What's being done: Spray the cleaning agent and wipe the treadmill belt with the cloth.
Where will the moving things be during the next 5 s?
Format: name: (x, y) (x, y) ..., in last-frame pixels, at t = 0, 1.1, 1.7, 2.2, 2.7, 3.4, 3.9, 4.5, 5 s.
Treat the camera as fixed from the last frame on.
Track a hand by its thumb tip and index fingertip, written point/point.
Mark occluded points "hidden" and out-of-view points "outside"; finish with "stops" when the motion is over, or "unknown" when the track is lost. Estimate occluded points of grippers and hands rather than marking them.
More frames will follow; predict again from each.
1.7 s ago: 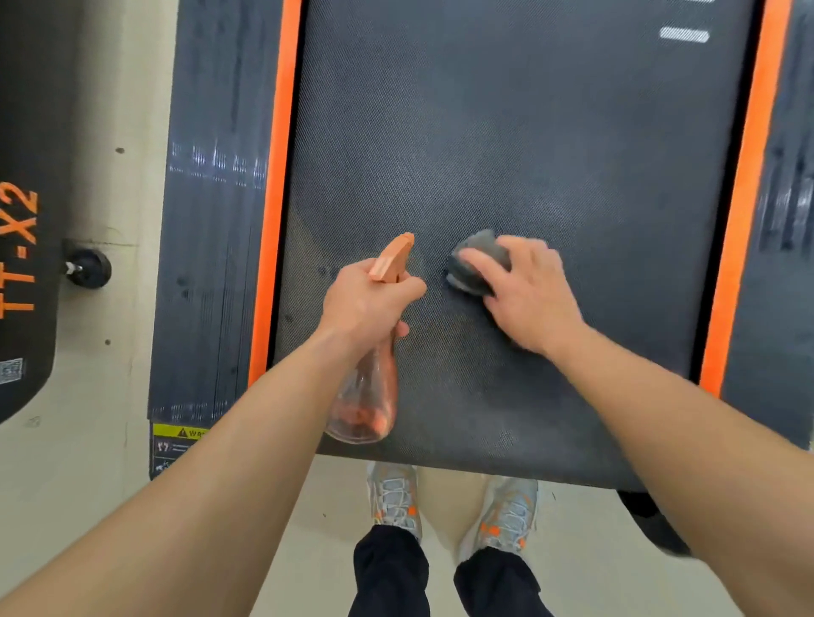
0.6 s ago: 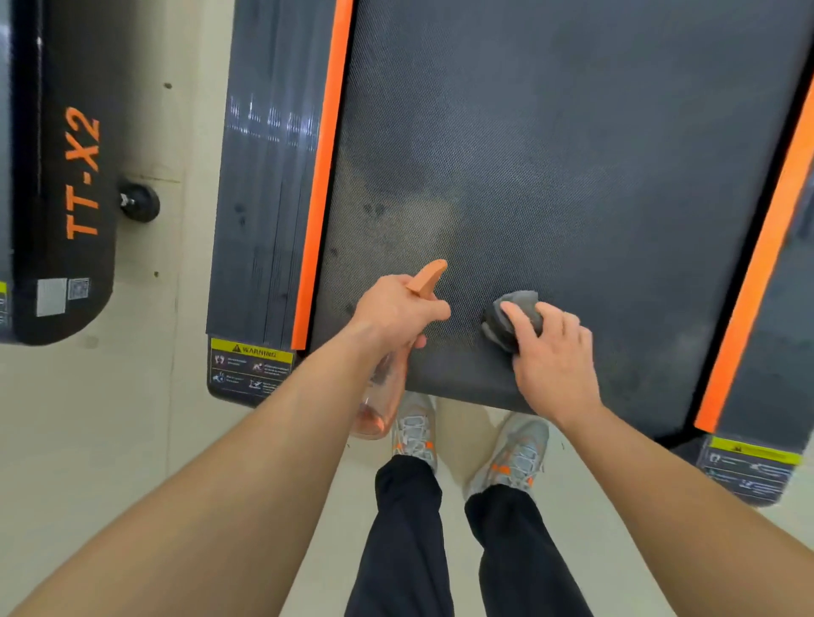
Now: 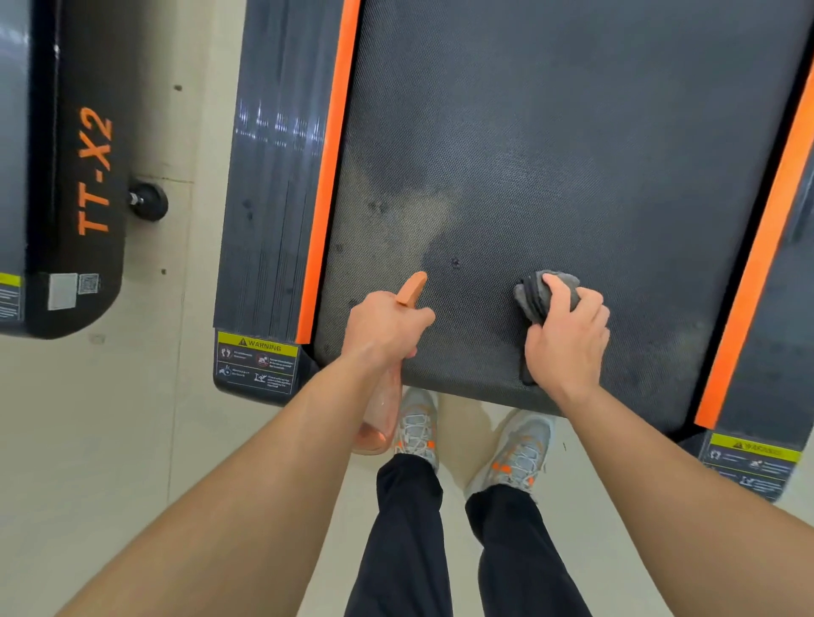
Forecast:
translucent orange spray bottle: (385, 371) (320, 323) (321, 333) (303, 341) (282, 332) (343, 420) (367, 430) (332, 468) (316, 442)
dark gray cloth: (544, 305) (431, 179) (450, 236) (385, 104) (369, 186) (445, 295) (448, 317) (400, 271) (352, 276)
left hand: (423, 310)/(414, 319) (344, 255)/(341, 262) (341, 263)/(332, 278) (328, 272)/(323, 279) (297, 261)/(297, 264) (351, 355)/(344, 358) (369, 365)/(369, 380) (347, 410)/(344, 395) (330, 398)/(327, 386)
right hand: (539, 328)/(552, 281) (434, 207)/(425, 162) (460, 263)/(449, 220) (380, 124)/(378, 88) (391, 203)/(361, 173) (454, 317)/(438, 277) (453, 338)/(444, 294) (386, 277)/(388, 242) (348, 286)/(347, 260)

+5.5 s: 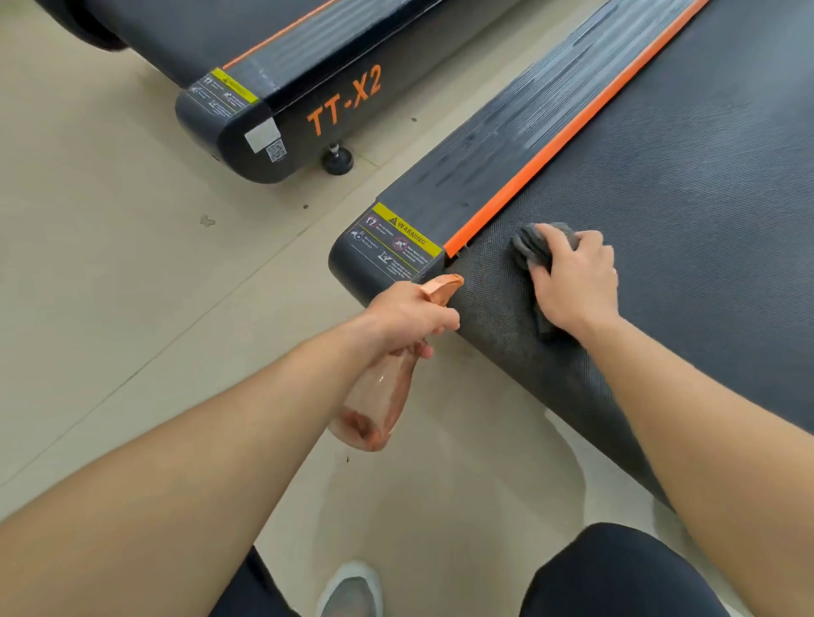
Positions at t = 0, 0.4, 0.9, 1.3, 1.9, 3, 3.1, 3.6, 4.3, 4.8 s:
translucent orange spray bottle: (390, 369) (384, 375) (355, 425) (345, 402) (353, 385) (434, 346) (461, 340) (572, 425) (709, 505) (672, 502)
dark gray cloth: (543, 254) (540, 245) (540, 247) (514, 257) (460, 294) (529, 297) (550, 340) (665, 413) outside outside
left hand: (455, 326)/(452, 316) (440, 319)/(434, 324) (425, 370)/(429, 362) (410, 343)/(406, 336) (406, 324)/(408, 326) (512, 314)/(511, 286) (532, 309)/(548, 283) (667, 423)/(659, 415) outside outside/(784, 529)
right hand: (535, 254)/(543, 223) (537, 259)/(548, 225) (535, 261)/(546, 227) (507, 271)/(514, 240) (459, 311)/(458, 281) (541, 322)/(548, 276) (557, 368)/(567, 313) (625, 448)/(690, 404) outside outside

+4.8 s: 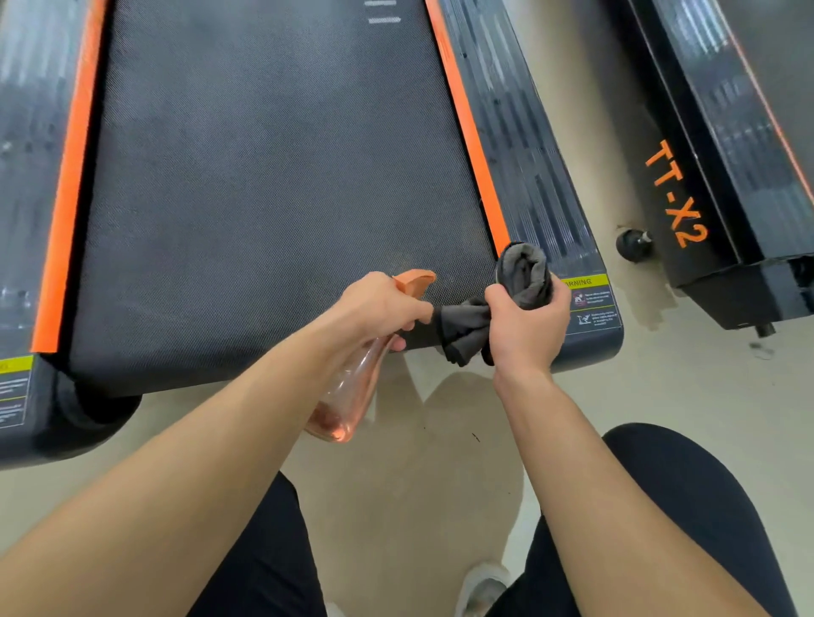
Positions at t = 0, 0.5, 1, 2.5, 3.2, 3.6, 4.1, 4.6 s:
translucent orange spray bottle: (357, 363) (309, 381) (325, 345) (317, 427) (236, 441) (213, 428) (121, 441) (246, 467)
dark gray cloth: (505, 295) (499, 269) (430, 231) (471, 318) (342, 297) (383, 292) (197, 334) (376, 296)
left hand: (428, 314)/(417, 313) (375, 323)/(364, 328) (369, 284)/(368, 270) (367, 357)/(358, 367) (272, 359)/(266, 371) (253, 346)/(249, 359) (145, 352)/(131, 327) (270, 396)/(272, 390)
right hand: (492, 288)/(530, 271) (485, 260)/(529, 230) (420, 259)/(435, 219) (470, 300)/(493, 276) (331, 318)/(336, 285) (384, 318)/(380, 278) (205, 358)/(187, 329) (378, 318)/(374, 277)

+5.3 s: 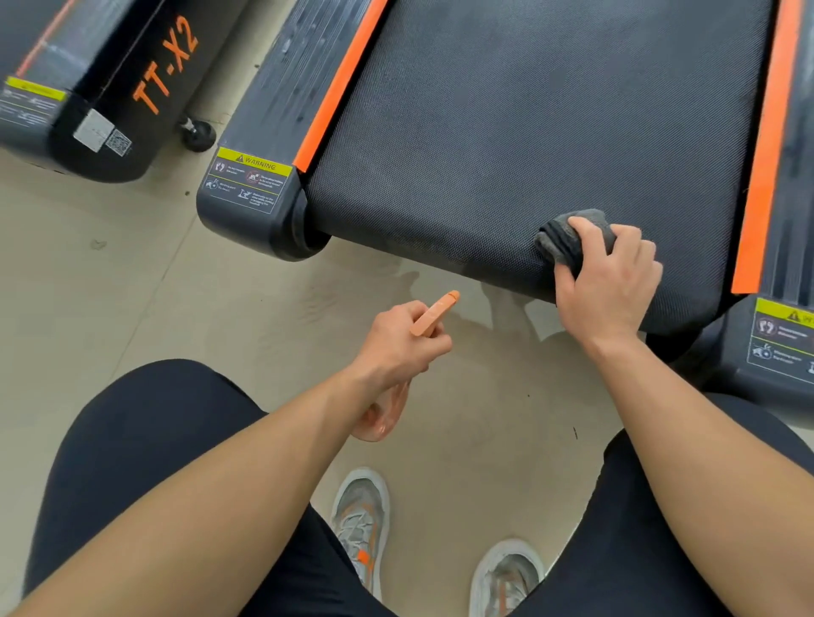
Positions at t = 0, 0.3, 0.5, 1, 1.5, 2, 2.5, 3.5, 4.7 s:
translucent orange spray bottle: (394, 375) (364, 378) (349, 380) (324, 358) (317, 332) (330, 328) (321, 320) (454, 264) (521, 348)
dark gray cloth: (574, 242) (549, 239) (510, 235) (394, 232) (476, 271) (410, 249) (385, 232) (601, 297) (580, 395)
left hand: (440, 340)/(434, 340) (409, 333)/(395, 335) (388, 333)/(380, 335) (344, 294)/(340, 283) (340, 268)/(332, 259) (354, 265)/(349, 265) (335, 257)/(334, 242) (492, 232)/(510, 226) (586, 346)/(586, 344)
right hand: (563, 260)/(582, 223) (544, 254)/(556, 220) (507, 251)/(513, 215) (374, 238)/(373, 242) (466, 276)/(462, 277) (396, 257)/(395, 263) (345, 243)/(338, 244) (609, 322)/(619, 280) (628, 402)/(609, 394)

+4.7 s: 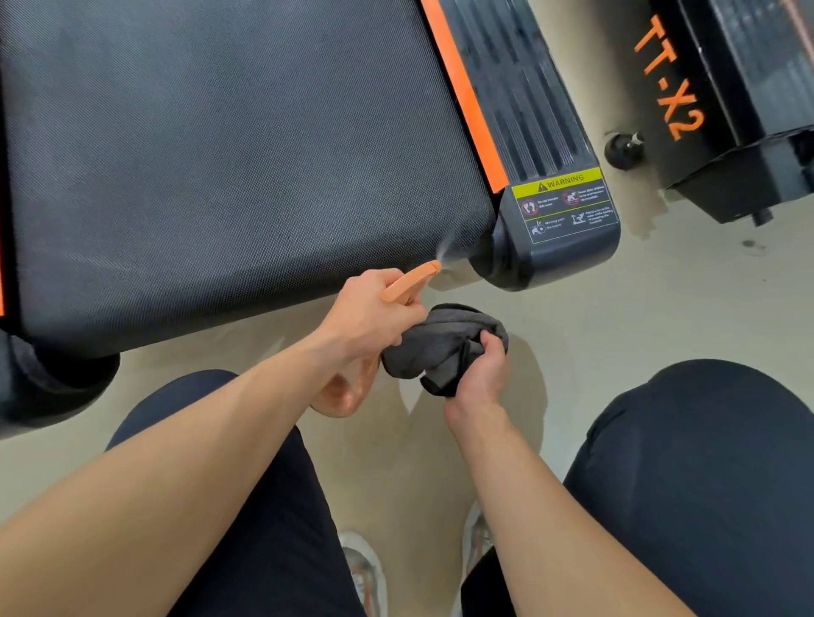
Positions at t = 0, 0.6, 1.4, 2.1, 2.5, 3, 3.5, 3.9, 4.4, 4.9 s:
translucent orange spray bottle: (364, 349) (309, 326) (327, 317) (294, 310) (270, 306) (275, 311) (287, 315) (283, 314) (291, 319) (293, 305)
dark gray cloth: (445, 346) (450, 190) (459, 248) (428, 196) (437, 239) (433, 261) (451, 259) (396, 263) (430, 136) (468, 232)
left hand: (416, 309)/(413, 309) (350, 268)/(348, 271) (368, 260)/(368, 261) (329, 242)/(327, 209) (298, 237)/(291, 214) (305, 238)/(301, 218) (321, 242)/(322, 227) (314, 238)/(306, 199) (325, 244)/(323, 225) (326, 233)/(328, 212)
right hand: (479, 329)/(468, 327) (415, 203)/(458, 156) (410, 246)/(467, 222) (392, 211)/(402, 177) (407, 233)/(445, 205) (404, 273)/(447, 236) (446, 249)/(493, 255) (352, 270)/(380, 248) (428, 117)/(443, 81) (450, 176)/(480, 174)

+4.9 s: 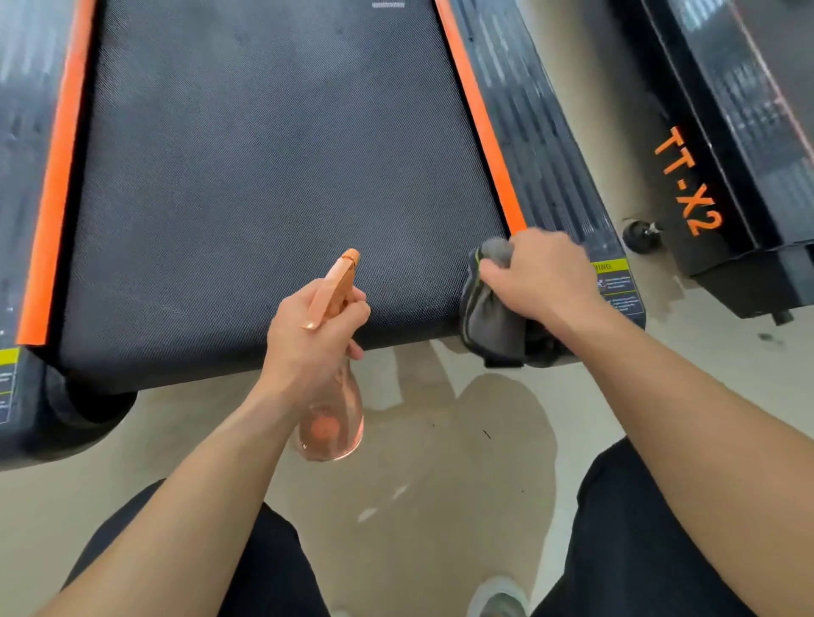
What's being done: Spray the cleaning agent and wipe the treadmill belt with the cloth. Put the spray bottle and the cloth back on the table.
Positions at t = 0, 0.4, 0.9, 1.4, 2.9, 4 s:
translucent orange spray bottle: (331, 369) (341, 368) (289, 362) (289, 353) hidden hidden
dark gray cloth: (499, 308) (461, 216) (452, 196) (430, 234) hidden hidden
left hand: (371, 302)/(376, 284) (379, 300)/(380, 285) (326, 287)/(325, 271) (330, 283)/(331, 255) unknown
right hand: (486, 255)/(514, 256) (452, 235)/(478, 216) (425, 213)/(437, 182) (424, 242)/(441, 217) unknown

